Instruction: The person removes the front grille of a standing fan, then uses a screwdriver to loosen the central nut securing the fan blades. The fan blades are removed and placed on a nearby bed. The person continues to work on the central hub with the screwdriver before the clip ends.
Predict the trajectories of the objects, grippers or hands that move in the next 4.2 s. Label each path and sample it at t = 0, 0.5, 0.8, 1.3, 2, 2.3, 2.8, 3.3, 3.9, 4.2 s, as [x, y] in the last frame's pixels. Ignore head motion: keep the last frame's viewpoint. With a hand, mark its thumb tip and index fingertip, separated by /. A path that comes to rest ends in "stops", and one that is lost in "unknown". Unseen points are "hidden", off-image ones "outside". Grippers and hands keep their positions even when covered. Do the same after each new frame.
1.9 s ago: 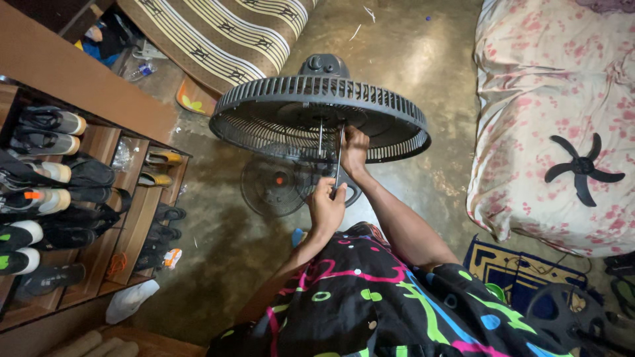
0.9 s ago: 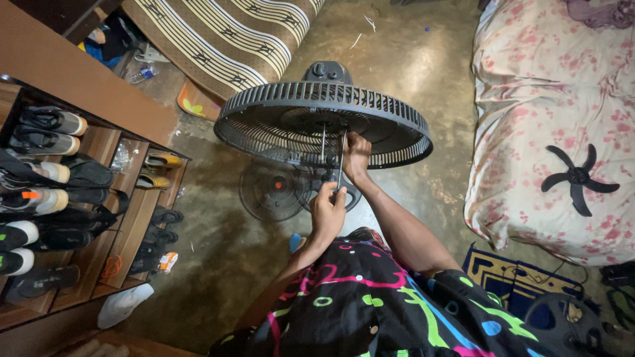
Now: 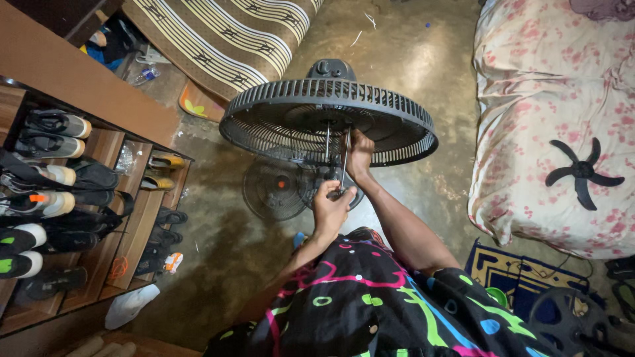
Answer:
left hand: [350, 190]/[343, 185] [334, 184]/[344, 185] [347, 191]/[337, 190] [336, 186]/[344, 188] [335, 184]/[351, 192] [344, 188]/[347, 197] [340, 187]/[344, 195] [344, 188]/[343, 192] [331, 180]/[345, 189] [337, 184]/[341, 188]
right hand: [345, 134]/[351, 138] [344, 133]/[348, 140] [343, 136]/[347, 140] [345, 136]/[348, 139] [350, 134]/[352, 139] [349, 133]/[352, 142] [351, 132]/[353, 142] [355, 133]/[353, 142] [362, 124]/[350, 125] [363, 124]/[353, 126]

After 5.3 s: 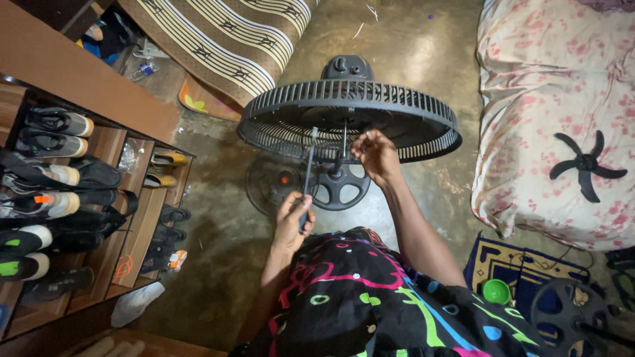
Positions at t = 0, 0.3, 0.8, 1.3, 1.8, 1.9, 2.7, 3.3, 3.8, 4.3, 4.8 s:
screwdriver with dark handle: [306, 190] [303, 193] [324, 187] [321, 183] [320, 183] [320, 183] [322, 184] [324, 180] stops
dark gray slotted rear fan grille: [348, 121] [348, 121] [341, 126] [334, 124] [329, 124] stops
left hand: [308, 200]/[307, 200] [310, 203]/[304, 201] [331, 193]/[325, 191] [325, 191]/[317, 188] [325, 190]/[318, 190] [326, 191]/[320, 191] [329, 192]/[325, 195] [330, 187]/[328, 187] [330, 186]/[331, 189] [329, 185]/[328, 188] [327, 185]/[327, 186]
right hand: [377, 133]/[370, 137] [374, 153]/[365, 158] [355, 136]/[354, 143] [350, 135]/[351, 141] [347, 133]/[347, 142] [347, 133]/[350, 138] [347, 134]/[346, 140] [346, 136]/[348, 136] stops

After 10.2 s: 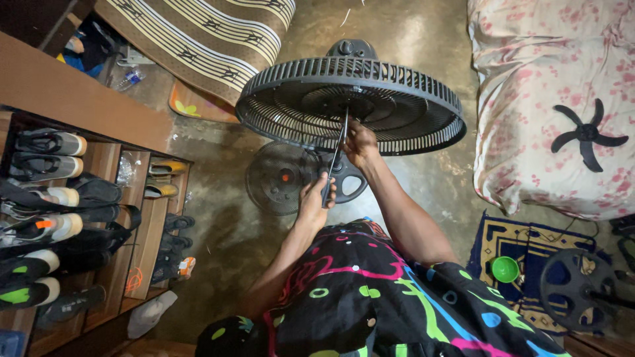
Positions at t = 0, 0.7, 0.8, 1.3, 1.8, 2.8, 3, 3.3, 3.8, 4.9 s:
screwdriver with dark handle: [330, 173] [328, 173] [328, 175] [323, 175] [306, 177] [307, 173] [306, 173] [306, 173] [305, 172] [310, 170]
dark gray slotted rear fan grille: [349, 105] [347, 108] [347, 107] [343, 106] [345, 109] [342, 112] stops
left hand: [326, 175]/[331, 182] [320, 177]/[326, 183] [327, 179]/[323, 183] [316, 176]/[329, 182] [303, 187]/[309, 190] [313, 180]/[311, 176] [313, 181]/[311, 177] [312, 180]/[314, 179] [309, 180]/[313, 178] [315, 173]/[306, 177]
right hand: [352, 119]/[347, 122] [352, 120]/[346, 123] [351, 121]/[345, 124] [346, 121]/[338, 121] [348, 120]/[349, 128] [346, 122]/[332, 124] [346, 122]/[332, 125] [344, 122]/[332, 126] [338, 125]/[328, 138] [340, 126]/[336, 132]

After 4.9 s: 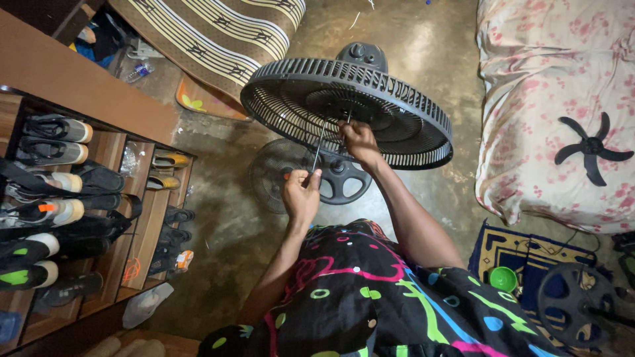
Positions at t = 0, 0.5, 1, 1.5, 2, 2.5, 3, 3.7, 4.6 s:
dark gray slotted rear fan grille: [346, 112] [351, 111] [356, 111] [359, 110] [355, 107] [356, 108] [355, 108] [354, 113] [364, 112]
left hand: [319, 171]/[310, 175] [325, 173]/[316, 173] [312, 163]/[321, 173] [316, 168]/[319, 175] [318, 169]/[320, 178] [320, 169]/[319, 175] [323, 170]/[316, 174] [318, 165]/[334, 174] [315, 163]/[319, 166]
right hand: [346, 126]/[340, 131] [351, 121]/[340, 132] [365, 129]/[360, 134] [368, 128]/[363, 132] [369, 125]/[365, 131] [370, 125]/[363, 126] [369, 124]/[363, 128] [343, 110]/[332, 112] [350, 103]/[346, 128]

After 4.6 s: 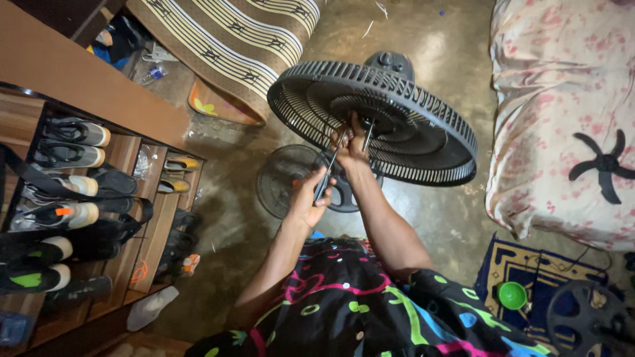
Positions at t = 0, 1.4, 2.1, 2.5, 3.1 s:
screwdriver with dark handle: [328, 171] [317, 181] [316, 158] [304, 107] [285, 114]
dark gray slotted rear fan grille: [371, 122] [375, 120] [368, 125] [370, 127] [355, 133]
left hand: [321, 172]/[325, 175] [309, 179]/[312, 184] [336, 155]/[338, 150] [342, 106]/[347, 113] [324, 108]/[333, 110]
right hand: [358, 114]/[353, 137] [356, 113]/[356, 128] [354, 124]/[350, 129] [353, 137]/[347, 141] [373, 165]/[370, 166]

